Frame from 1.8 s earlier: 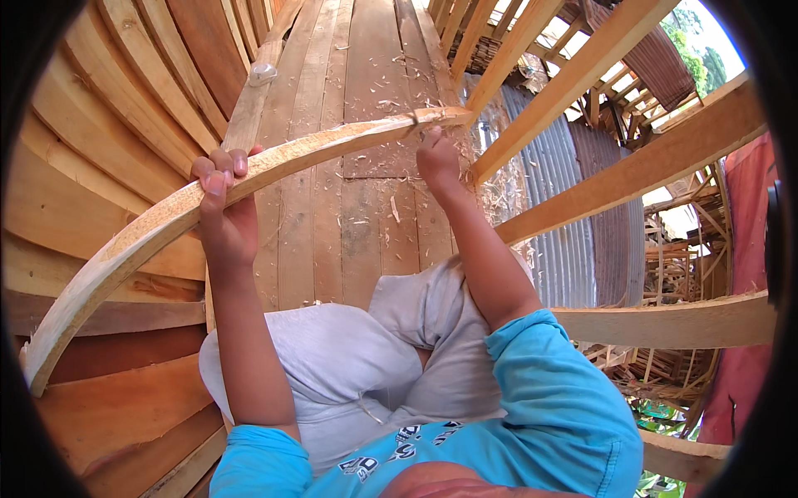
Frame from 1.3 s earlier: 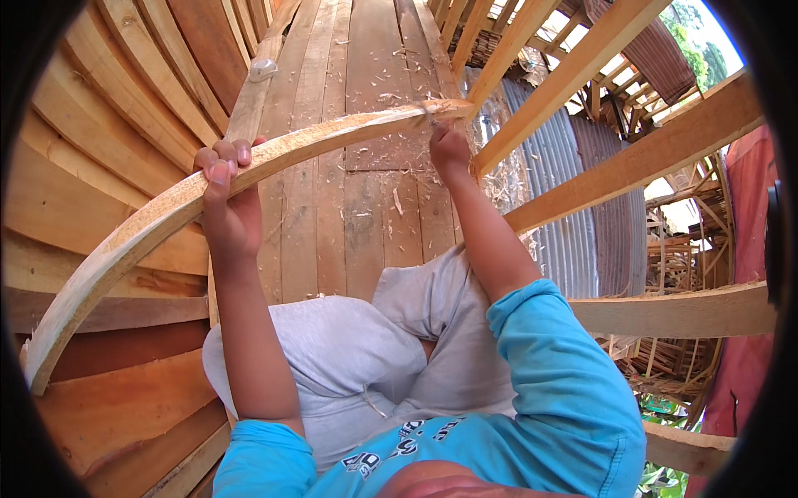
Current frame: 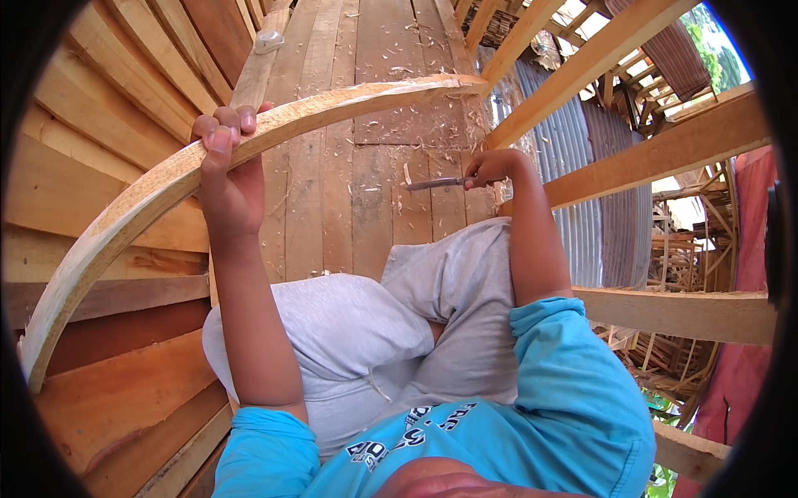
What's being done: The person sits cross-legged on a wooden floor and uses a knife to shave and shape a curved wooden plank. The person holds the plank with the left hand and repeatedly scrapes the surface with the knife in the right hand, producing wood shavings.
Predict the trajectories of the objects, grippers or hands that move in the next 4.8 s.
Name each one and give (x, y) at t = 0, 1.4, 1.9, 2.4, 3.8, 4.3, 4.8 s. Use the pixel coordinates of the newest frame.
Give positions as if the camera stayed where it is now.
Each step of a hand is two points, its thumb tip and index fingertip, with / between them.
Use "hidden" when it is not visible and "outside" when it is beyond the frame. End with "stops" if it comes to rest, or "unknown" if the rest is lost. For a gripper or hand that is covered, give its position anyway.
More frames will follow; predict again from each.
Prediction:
knife: (443, 183) (390, 198) (387, 132) (449, 118) (431, 111) (424, 115) (408, 165)
right hand: (469, 188)/(470, 186) (420, 190)/(410, 184) (404, 148)/(404, 140) (457, 142)/(458, 141) (431, 131)/(433, 132) (436, 132)/(438, 132) (445, 173)/(446, 181)

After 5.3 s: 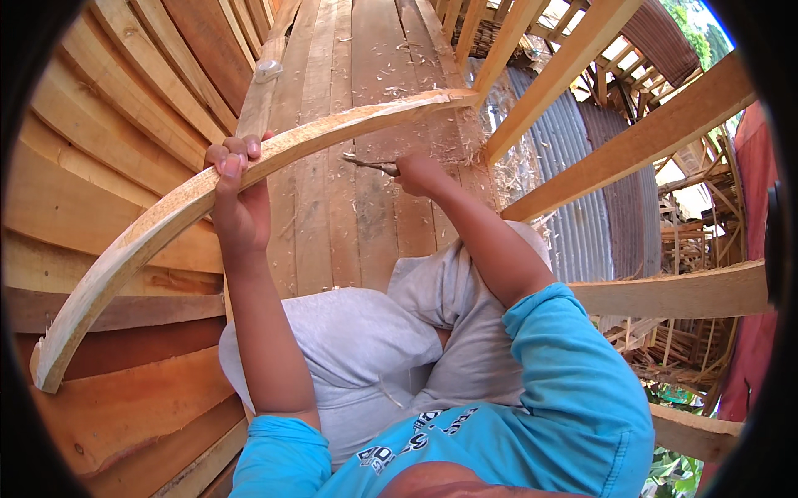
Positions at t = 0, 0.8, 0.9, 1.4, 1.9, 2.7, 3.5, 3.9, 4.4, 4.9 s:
knife: (375, 164) (373, 169) (368, 179) (382, 176) (415, 163) (423, 150) (476, 164) (485, 159) (481, 146) (501, 127)
right hand: (400, 182)/(409, 176) (392, 184)/(399, 175) (386, 185)/(396, 177) (411, 177)/(410, 174) (440, 175)/(444, 164) (442, 170)/(452, 164) (485, 173)/(499, 169) (492, 160)/(498, 167) (493, 162)/(495, 156) (507, 146)/(510, 141)

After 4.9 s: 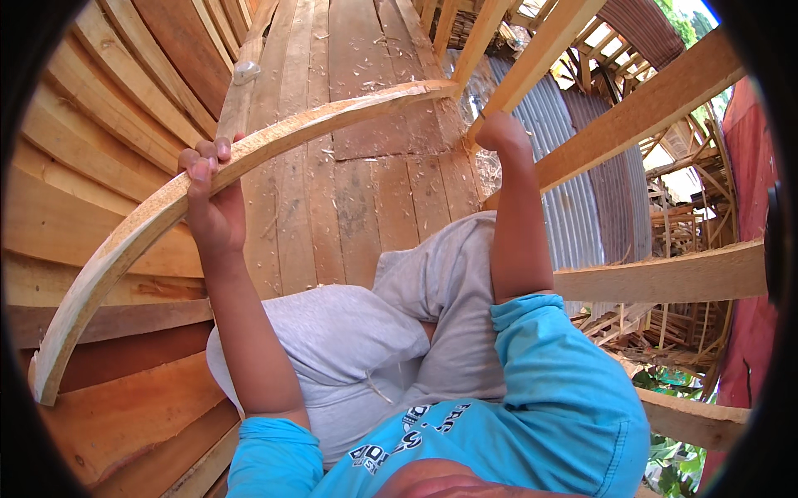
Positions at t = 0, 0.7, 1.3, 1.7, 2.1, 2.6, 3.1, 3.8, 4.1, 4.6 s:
knife: (479, 115) (369, 91) (374, 93) (364, 92) (323, 100) (342, 92) (415, 92) (417, 68) (409, 78) (405, 80)
left hand: (200, 164)/(202, 175) (199, 165)/(199, 174) (200, 163)/(198, 174) (195, 169)/(195, 179) (195, 167)/(193, 179) (190, 176)/(192, 187) (193, 169)/(193, 180) stops
right hand: (485, 134)/(489, 128) (389, 118)/(397, 117) (397, 101)/(395, 129) (399, 98)/(396, 118) (368, 107)/(373, 128) (381, 103)/(382, 124) (424, 105)/(421, 123) (435, 84)/(434, 109) (422, 90)/(425, 113) (417, 89)/(426, 113)

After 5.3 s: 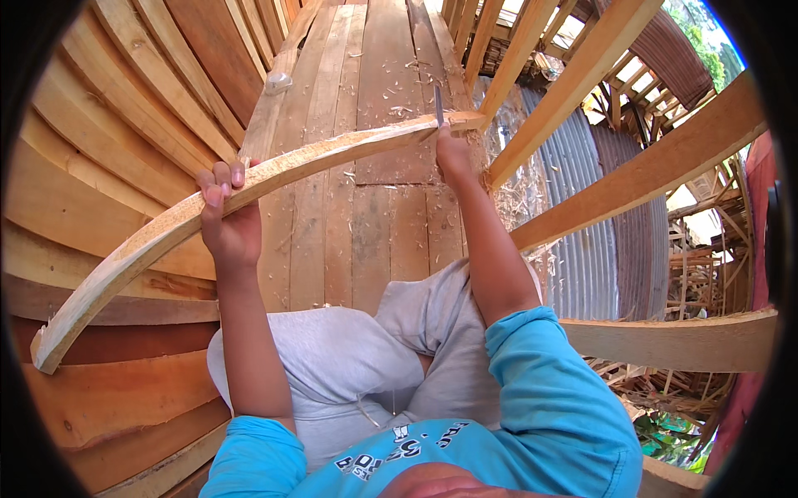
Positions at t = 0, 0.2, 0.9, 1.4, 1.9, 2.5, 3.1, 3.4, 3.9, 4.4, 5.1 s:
curved wooden plank: (256, 182) (250, 186) (254, 182) (250, 185) (249, 186) (248, 186) (222, 197) (186, 224) (186, 224) (186, 224) (252, 174)
knife: (439, 110) (404, 107) (407, 110) (405, 112) (391, 111) (392, 112) (406, 111) (403, 111) (388, 115) (411, 112) (434, 115)
left hand: (213, 188)/(214, 199) (210, 193)/(211, 204) (214, 186)/(216, 196) (207, 192)/(209, 201) (206, 195)/(208, 202) (207, 197)/(208, 205) (239, 217)/(243, 169) (219, 311)/(211, 251) (65, 156)/(66, 116) (285, 196)/(281, 125) (309, 174)/(271, 177)
right hand: (445, 123)/(435, 153) (416, 121)/(418, 153) (423, 125)/(435, 152) (419, 118)/(433, 150) (415, 124)/(425, 145) (407, 126)/(420, 149) (421, 123)/(428, 143) (416, 122)/(425, 154) (414, 129)/(415, 153) (420, 129)/(419, 146) (432, 127)/(431, 143)

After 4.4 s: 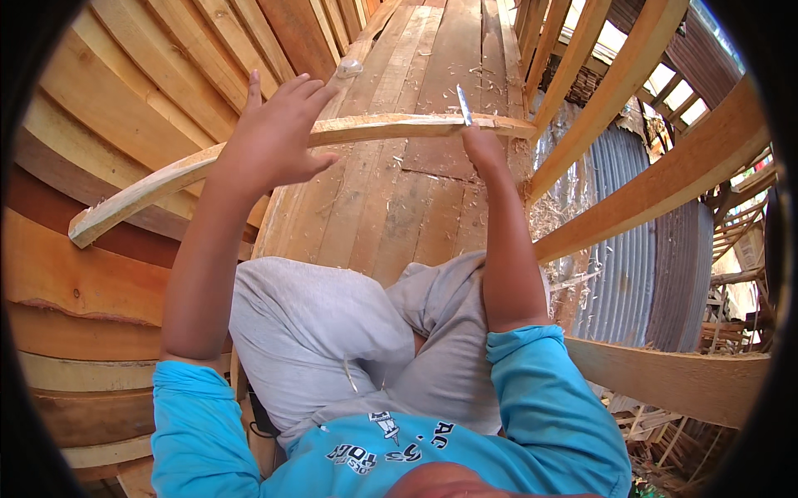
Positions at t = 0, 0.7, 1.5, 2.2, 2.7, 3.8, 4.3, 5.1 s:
curved wooden plank: (314, 133) (306, 131) (301, 132) (313, 128) (307, 134) (291, 138) stops
knife: (465, 108) (486, 114) (423, 99) (488, 116) (495, 120) (449, 101) (458, 102) (443, 102)
left hand: (325, 147)/(333, 88) (354, 138)/(323, 137) (357, 141)/(319, 140) (362, 137)/(322, 134) (347, 201)/(349, 168) (238, 142)/(251, 144) stops
right hand: (470, 124)/(469, 142) (483, 126)/(480, 140) (430, 120)/(434, 133) (480, 127)/(475, 145) (497, 131)/(493, 154) (455, 123)/(455, 152) (468, 124)/(467, 150) (453, 126)/(450, 156)

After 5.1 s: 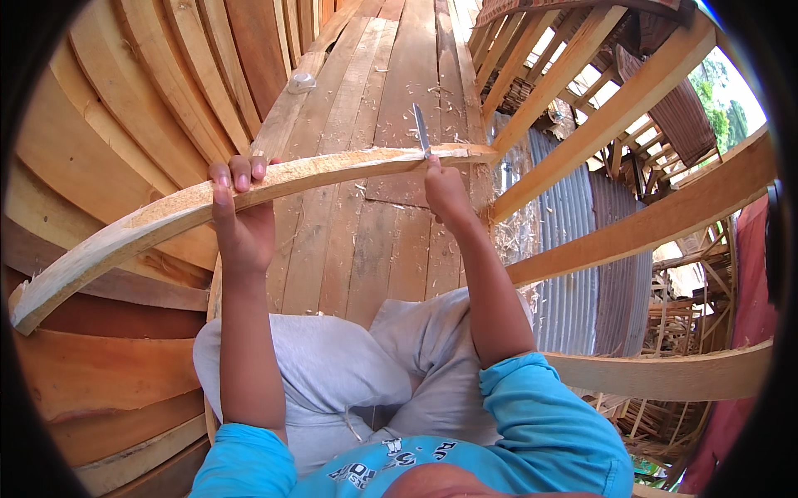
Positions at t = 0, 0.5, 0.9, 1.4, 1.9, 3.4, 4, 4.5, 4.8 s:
curved wooden plank: (271, 182) (279, 176) (267, 181) (268, 180) (270, 178) (289, 170) (273, 178) (274, 178) (283, 173)
knife: (423, 133) (460, 136) (413, 133) (427, 131) (429, 130) (490, 152) (450, 137) (428, 132) (477, 143)
right hand: (433, 159)/(427, 189) (468, 156)/(462, 180) (431, 157)/(424, 190) (443, 150)/(441, 182) (445, 153)/(444, 174) (492, 172)/(485, 192) (457, 161)/(450, 188) (441, 158)/(439, 188) (475, 160)/(469, 187)

